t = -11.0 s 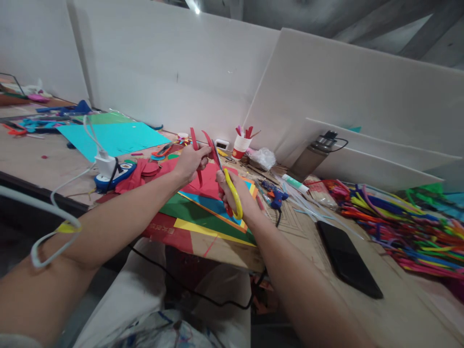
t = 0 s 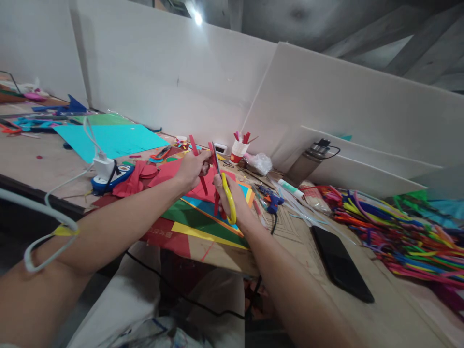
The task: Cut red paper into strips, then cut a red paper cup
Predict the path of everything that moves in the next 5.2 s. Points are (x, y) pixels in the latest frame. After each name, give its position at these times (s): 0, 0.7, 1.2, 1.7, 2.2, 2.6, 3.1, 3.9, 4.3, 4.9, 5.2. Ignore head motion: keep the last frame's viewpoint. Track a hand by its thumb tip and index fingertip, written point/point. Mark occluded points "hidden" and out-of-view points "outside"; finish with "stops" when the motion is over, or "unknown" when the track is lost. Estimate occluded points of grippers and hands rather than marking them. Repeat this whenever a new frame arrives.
yellow-handled scissors: (224, 184) (224, 183) (224, 183) (223, 183) (228, 178) (227, 175) (246, 164) (241, 168) (237, 173) stops
red paper strip: (199, 165) (199, 166) (200, 165) (196, 165) (197, 164) (198, 164) (205, 172) (201, 166) (200, 164) (203, 167) (208, 171)
red paper strip: (216, 173) (216, 173) (216, 173) (210, 192) (208, 190) (207, 192) (227, 172) (219, 173) stops
left hand: (215, 153)/(207, 158) (213, 153)/(207, 158) (214, 152)/(206, 159) (211, 148)/(206, 154) (208, 147)/(204, 152) (212, 146)/(209, 151) (225, 163)/(218, 178) (223, 161)/(215, 165) (220, 155)/(215, 161) (223, 159)/(218, 165) (218, 146)/(222, 159)
right hand: (216, 174)/(213, 182) (214, 176)/(213, 185) (213, 176)/(213, 185) (210, 179)/(211, 185) (212, 179)/(218, 177) (210, 184)/(217, 172) (227, 173)/(239, 159) (225, 172)/(235, 164) (220, 176)/(229, 169) stops

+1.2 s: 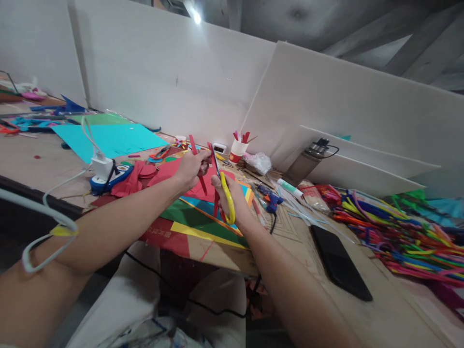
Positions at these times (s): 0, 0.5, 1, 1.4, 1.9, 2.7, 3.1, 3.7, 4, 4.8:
yellow-handled scissors: (223, 183) (222, 183) (227, 178) (226, 174) (245, 163) (240, 167) (236, 173) stops
red paper strip: (199, 164) (195, 165) (196, 164) (197, 164) (204, 172) (200, 166) (199, 164) (202, 167) (207, 171) (206, 164)
red paper strip: (215, 173) (209, 192) (207, 190) (206, 192) (226, 171) (218, 173) (220, 170) (220, 173) (220, 172) (215, 161)
left hand: (213, 152)/(205, 158) (210, 148)/(205, 154) (207, 147)/(203, 151) (211, 146)/(207, 151) (224, 162)/(217, 178) (222, 161)/(214, 164) (219, 155)/(214, 161) (222, 159)/(217, 165) (217, 146)/(221, 159) (217, 156)/(220, 156)
right hand: (212, 176)/(212, 185) (209, 178)/(210, 185) (211, 178)/(218, 176) (209, 183)/(216, 172) (226, 173)/(238, 159) (224, 171)/(234, 163) (219, 176)/(228, 168) (218, 177)/(227, 169) (218, 177)/(225, 168) (220, 175)/(230, 168)

